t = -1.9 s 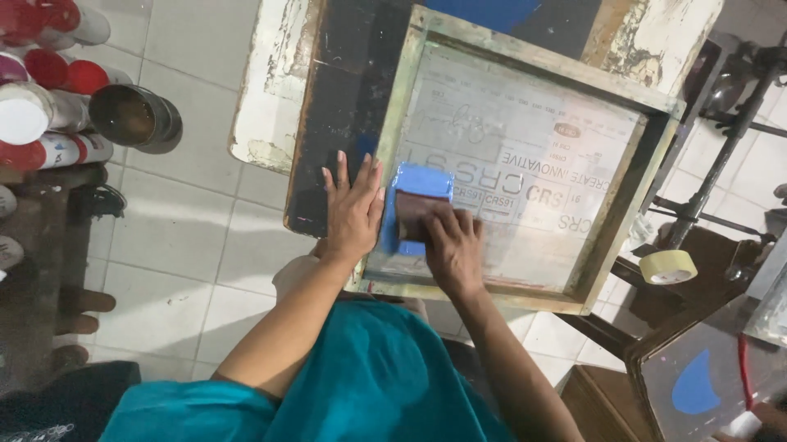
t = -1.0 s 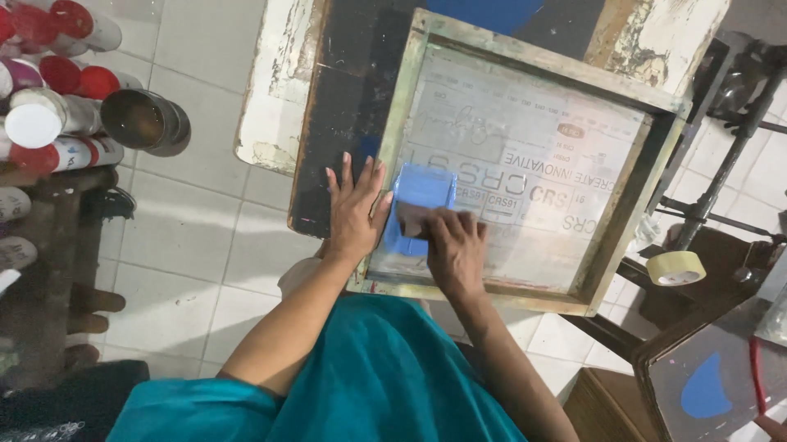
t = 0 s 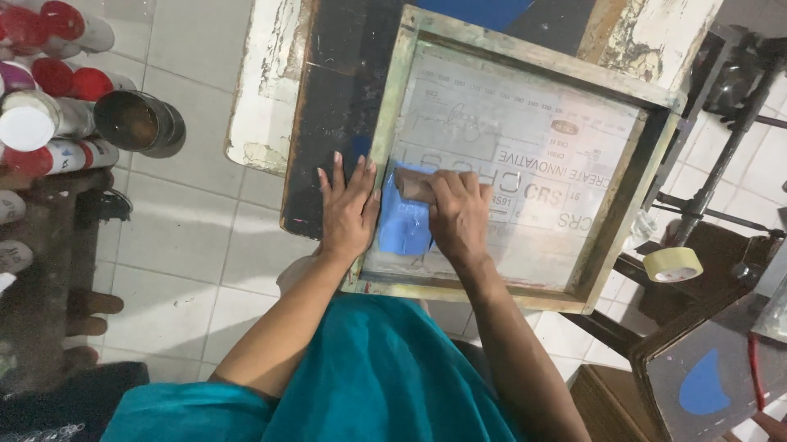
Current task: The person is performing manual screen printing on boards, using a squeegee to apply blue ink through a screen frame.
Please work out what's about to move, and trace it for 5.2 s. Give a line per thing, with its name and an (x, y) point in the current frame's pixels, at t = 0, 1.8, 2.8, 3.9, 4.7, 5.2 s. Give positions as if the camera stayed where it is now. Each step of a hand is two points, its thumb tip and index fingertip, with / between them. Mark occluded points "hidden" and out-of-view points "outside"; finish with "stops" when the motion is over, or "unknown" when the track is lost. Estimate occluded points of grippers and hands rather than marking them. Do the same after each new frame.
wooden screen printing frame: (514, 168) (698, 159) outside outside outside outside
small brown squeegee: (424, 188) (461, 68) (461, 68) (461, 68) (463, 42) outside
left hand: (378, 193)/(376, 162) (532, 111)/(525, 60) outside outside outside outside
right hand: (438, 201)/(429, 188) (753, 302)/(755, 328) (690, 85)/(698, 99) (684, 90)/(692, 104) (468, 56)/(469, 28) outside

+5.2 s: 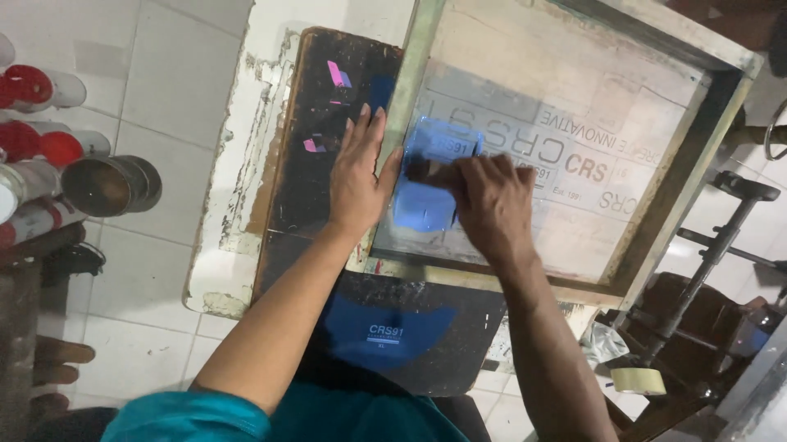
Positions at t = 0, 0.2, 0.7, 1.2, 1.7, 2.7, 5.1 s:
wooden screen printing frame: (553, 145) (559, 141) (556, 137) (559, 140) (552, 140) (560, 142) outside
small brown squeegee: (440, 176) (459, 124) (454, 143) (448, 159) (434, 209) (425, 239) (365, 433)
left hand: (401, 153)/(384, 113) (401, 152)/(384, 112) (402, 151)/(384, 113) (402, 151)/(385, 112) (404, 159)/(384, 112) (403, 151)/(385, 114) outside
right hand: (454, 176)/(457, 181) (467, 134)/(471, 125) (465, 158)/(462, 152) (460, 169)/(457, 163) (453, 219)/(443, 201) (440, 255)/(426, 235) unknown

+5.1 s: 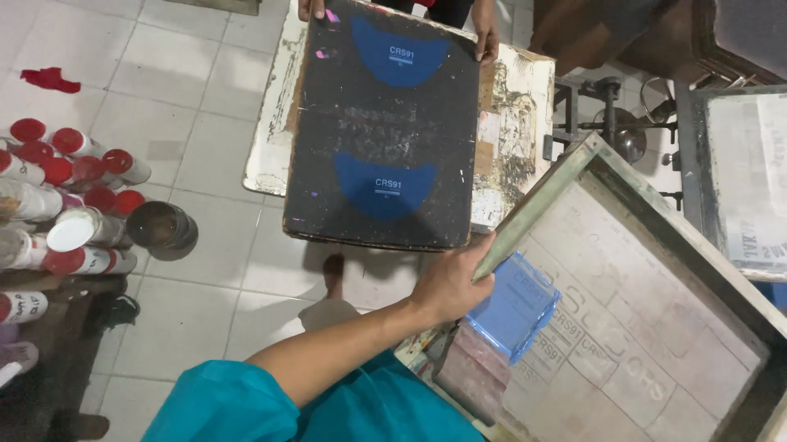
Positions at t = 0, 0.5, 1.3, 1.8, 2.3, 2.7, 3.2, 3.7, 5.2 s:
wooden screen printing frame: (621, 331) (653, 340) (505, 201) (456, 178) (456, 182) (454, 180) (453, 180) (448, 156) (434, 147)
small brown squeegee: (475, 372) (475, 372) (475, 372) (475, 372) (475, 372) (475, 372) (475, 372) (475, 372) (364, 133)
left hand: (489, 285)/(492, 238) (517, 279)/(527, 232) (378, 195)/(366, 170) (353, 190)/(338, 169) (353, 192)/(339, 168) (353, 191)/(338, 168) (352, 189)/(338, 167) (354, 189)/(338, 169) (348, 180)/(346, 161)

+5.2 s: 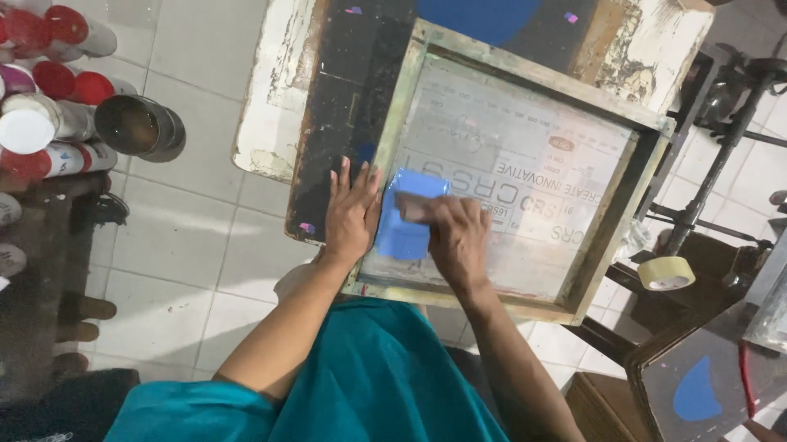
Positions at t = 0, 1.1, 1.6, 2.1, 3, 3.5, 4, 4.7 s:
wooden screen printing frame: (507, 179) (509, 185) (512, 182) (511, 181) (581, 203) (769, 275) (689, 164) outside
small brown squeegee: (422, 209) (414, 251) (418, 225) (410, 257) (451, 92) stops
left hand: (379, 197)/(380, 170) (386, 202)/(382, 170) (384, 197)/(382, 169) (383, 196)/(382, 170) (456, 219)/(448, 181) (616, 236)/(640, 188) (523, 109)/(521, 76) outside
right hand: (431, 217)/(428, 209) (416, 256)/(415, 248) (432, 229)/(427, 225) (414, 267)/(410, 252) (651, 307)/(647, 323) unknown

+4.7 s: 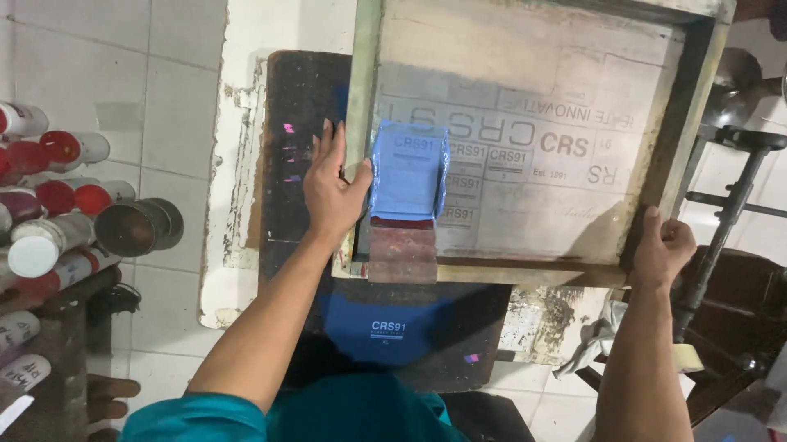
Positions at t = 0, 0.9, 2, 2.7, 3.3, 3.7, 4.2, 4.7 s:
wooden screen printing frame: (523, 135) (524, 127) (512, 119) (500, 116) (505, 118) (509, 116) stops
small brown squeegee: (402, 250) (402, 250) (408, 207) (478, 157) (404, 216) (425, 118) (425, 126) (415, 144)
left hand: (366, 163)/(339, 124) (372, 154)/(345, 115) (365, 146)/(348, 115) stops
right hand: (656, 210)/(659, 234) (653, 208)/(655, 231) (423, 214)/(417, 204) (467, 167)/(487, 171) (407, 208)/(412, 210) (434, 128)/(434, 123) (435, 132)/(429, 129) (424, 147)/(418, 142)

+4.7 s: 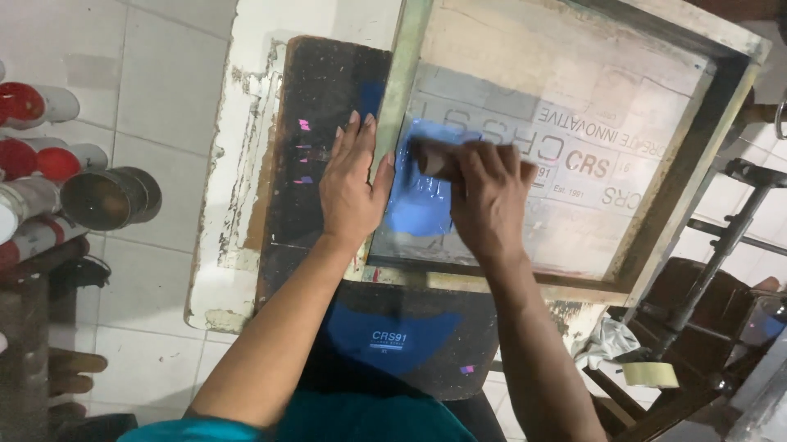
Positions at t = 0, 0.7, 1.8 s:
small brown squeegee: (443, 160) (432, 220) (422, 248)
right hand: (455, 167)/(450, 162) (451, 226)/(441, 215) (425, 267)/(426, 248)

